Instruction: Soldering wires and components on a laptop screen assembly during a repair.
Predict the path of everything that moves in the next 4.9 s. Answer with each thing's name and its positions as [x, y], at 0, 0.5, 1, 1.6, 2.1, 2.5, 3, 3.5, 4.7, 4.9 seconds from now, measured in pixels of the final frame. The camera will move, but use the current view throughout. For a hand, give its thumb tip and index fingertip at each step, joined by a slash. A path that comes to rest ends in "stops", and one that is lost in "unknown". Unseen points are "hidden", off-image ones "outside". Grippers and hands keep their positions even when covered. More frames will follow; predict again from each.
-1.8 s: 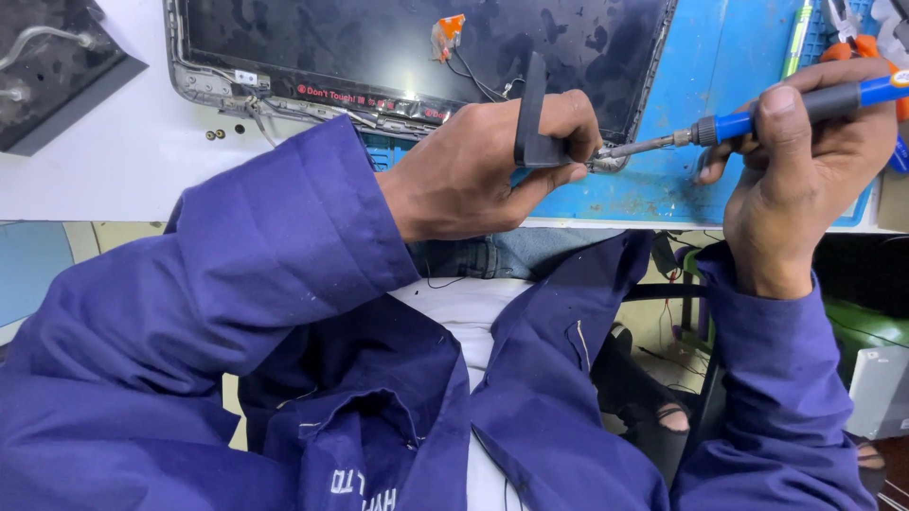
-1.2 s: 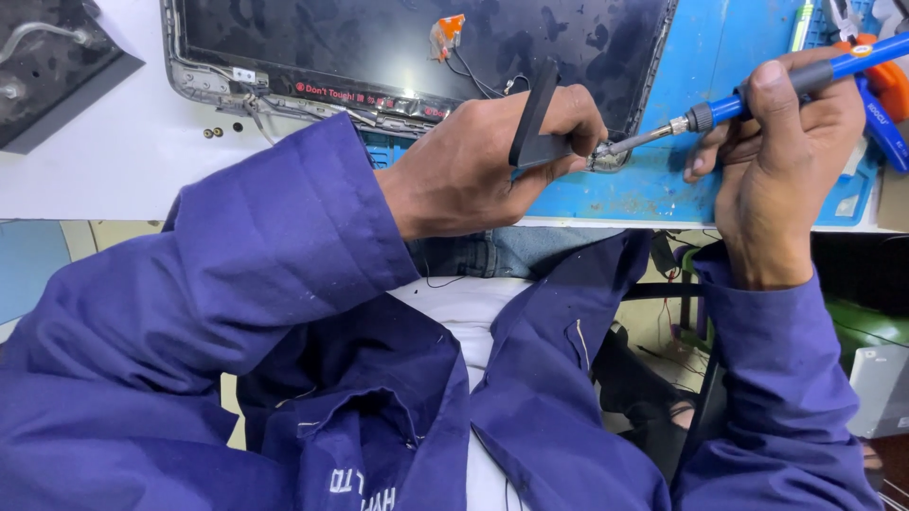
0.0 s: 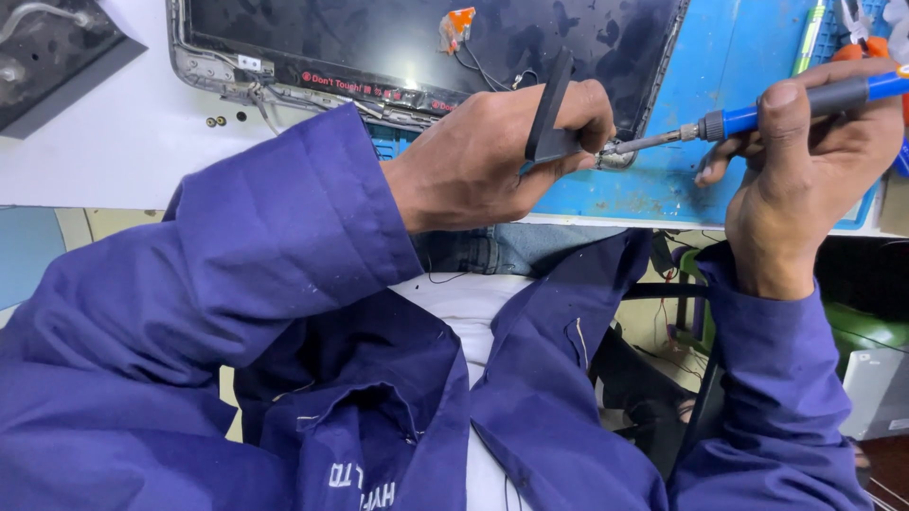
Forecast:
blue and black soldering iron: [756, 116] [759, 119] [762, 114] [770, 115] [795, 149] [788, 228] [753, 215] [745, 204] [751, 205] [743, 209]
black L-shaped plastic piece: [544, 142] [545, 145] [545, 147] [544, 144] [501, 162] [478, 174] [472, 149] [473, 158] stops
left hand: [583, 155]/[592, 152] [582, 156]/[589, 153] [581, 155]/[594, 152] [580, 153]/[589, 149] [567, 107]/[584, 119] [550, 87]/[554, 100] [545, 102]/[550, 61] [545, 99]/[556, 72] [545, 85]/[555, 74] [543, 94]/[552, 74]
right hand: [778, 83]/[786, 95] [780, 86]/[789, 92] [783, 88]/[788, 90] [794, 90]/[802, 83] [814, 147]/[827, 128] [809, 239]/[840, 233] [766, 221]/[820, 226] [757, 210]/[813, 210] [760, 210]/[804, 209] [747, 211]/[798, 218]

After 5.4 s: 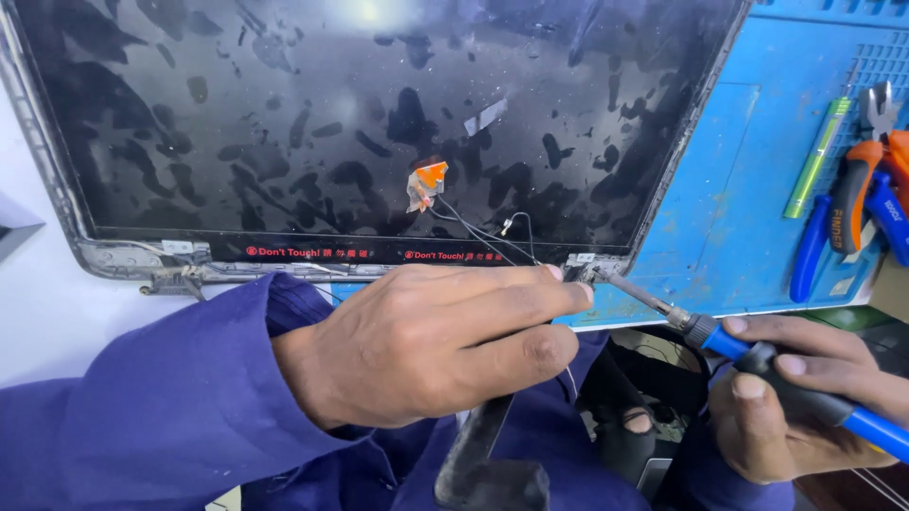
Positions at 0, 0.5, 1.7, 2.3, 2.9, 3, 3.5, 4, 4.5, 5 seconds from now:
black L-shaped plastic piece: [472, 457] [520, 378] [490, 336] [493, 275] [498, 278] stops
left hand: [550, 341]/[556, 338] [585, 305]/[632, 321] [570, 295]/[609, 290] [590, 288]/[607, 278] [587, 290]/[616, 269] [586, 289]/[618, 265] [587, 290]/[609, 280] [579, 290]/[611, 276] [582, 289]/[616, 267] [579, 288]/[615, 267]
right hand: [751, 358]/[802, 374] [739, 358]/[778, 352] [758, 356]/[815, 353] [759, 365]/[801, 366] [754, 365]/[798, 368] [749, 362]/[800, 369] [745, 355]/[791, 364] [761, 365]/[800, 370] [745, 360]/[792, 360] [741, 366]/[790, 367]

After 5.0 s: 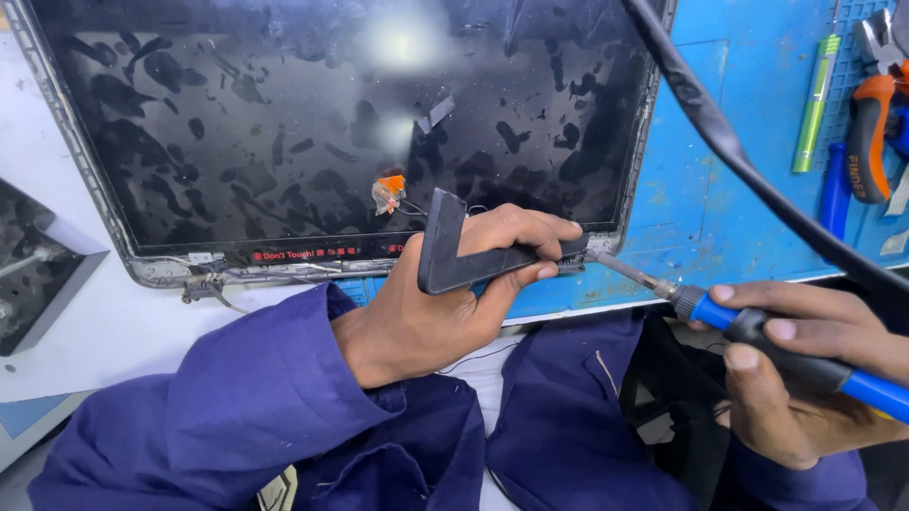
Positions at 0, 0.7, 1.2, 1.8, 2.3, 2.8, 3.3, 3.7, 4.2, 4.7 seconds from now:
blue and black soldering iron: [739, 321] [731, 325] [736, 326] [735, 327] [736, 327] [730, 328] [736, 329] [732, 327] [797, 321] [810, 262]
right hand: [737, 336]/[790, 333] [727, 344]/[782, 339] [736, 341]/[788, 338] [739, 349]/[787, 343] [740, 346]/[790, 342] [731, 353]/[777, 341] [741, 348]/[789, 342] [732, 345]/[782, 341] [809, 341]/[859, 329] [834, 267]/[855, 237]

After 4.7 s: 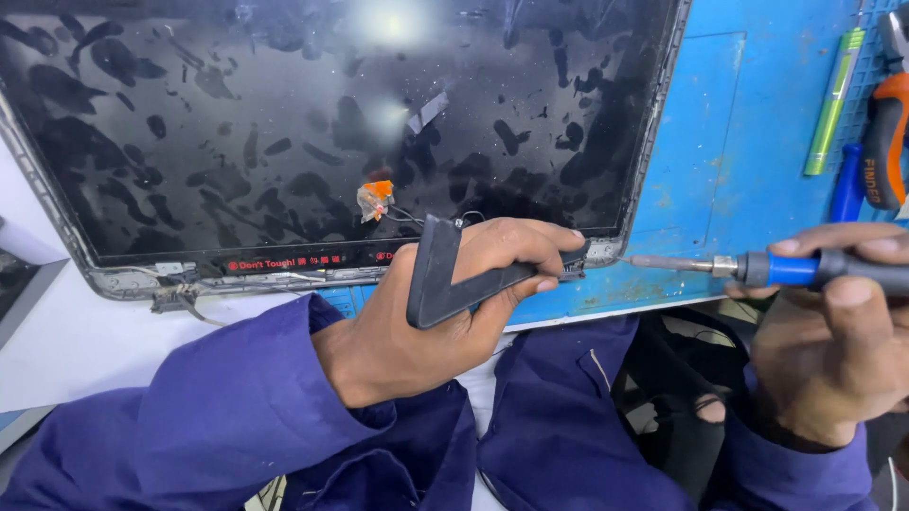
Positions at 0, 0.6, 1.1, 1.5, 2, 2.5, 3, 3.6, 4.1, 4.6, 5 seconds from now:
blue and black soldering iron: [820, 271] [789, 234] [785, 240] [786, 239] [787, 242] [790, 247] [794, 289] [760, 313] [756, 315] stops
black L-shaped plastic piece: [449, 297] [437, 347] [443, 355] [445, 351] [442, 348] [439, 352] [457, 296] [466, 266] stops
left hand: [536, 281]/[563, 266] [537, 272]/[555, 268] [524, 264]/[555, 268] [523, 261]/[557, 264] [538, 271]/[557, 262] [530, 276]/[557, 272] [534, 274]/[574, 251] [547, 281]/[565, 293] stops
right hand: [845, 278]/[867, 246] [816, 233]/[816, 204] [810, 239]/[809, 211] [813, 238]/[809, 210] [812, 240]/[813, 214] [812, 244]/[826, 217] [815, 305]/[854, 274] [772, 330]/[818, 314] [764, 335]/[813, 321] [762, 336]/[818, 329] [756, 334]/[814, 325]

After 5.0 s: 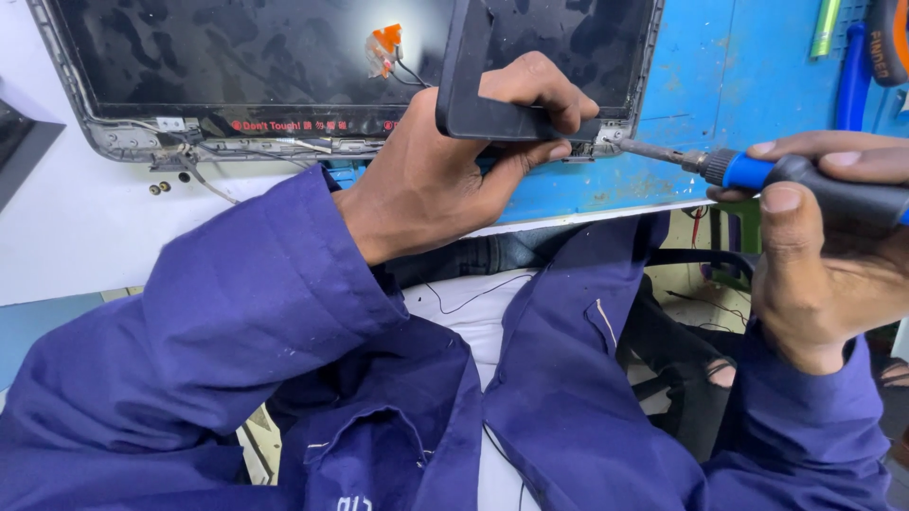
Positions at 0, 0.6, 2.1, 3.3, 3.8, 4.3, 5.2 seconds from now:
blue and black soldering iron: [775, 175] [790, 168] stops
right hand: [778, 184]/[837, 171] [802, 174]/[847, 157] [799, 166]/[844, 149] [795, 173]/[848, 158] [795, 170]/[844, 153] stops

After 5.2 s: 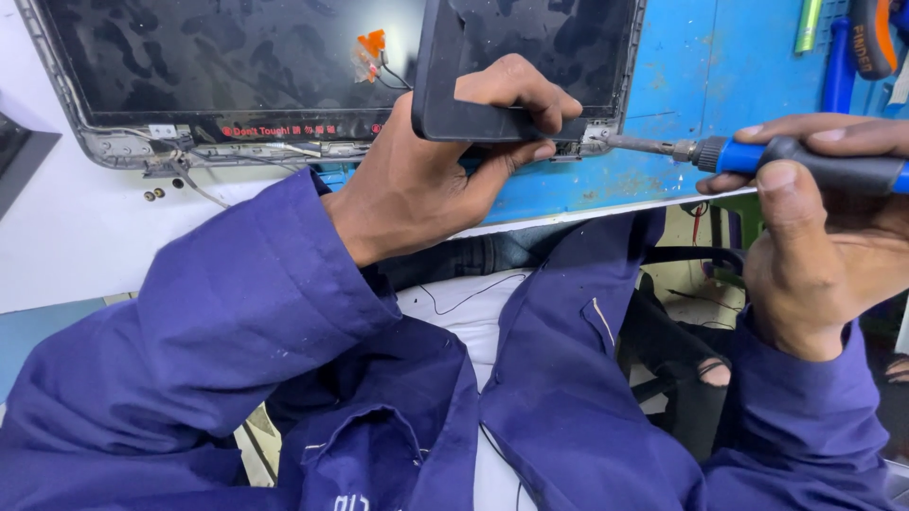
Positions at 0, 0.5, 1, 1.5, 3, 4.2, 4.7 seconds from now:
blue and black soldering iron: [766, 159] [770, 157] [769, 159] [770, 158] [773, 155] [792, 154] [768, 158]
black L-shaped plastic piece: [453, 118] [453, 118] [453, 119] [452, 119] [454, 119] [448, 117] [436, 112]
right hand: [775, 158]/[826, 145] [776, 160]/[829, 143] [777, 162]/[827, 141] [780, 159]/[832, 141] [783, 157]/[836, 139] [812, 160]/[858, 138] [782, 154]/[833, 139]

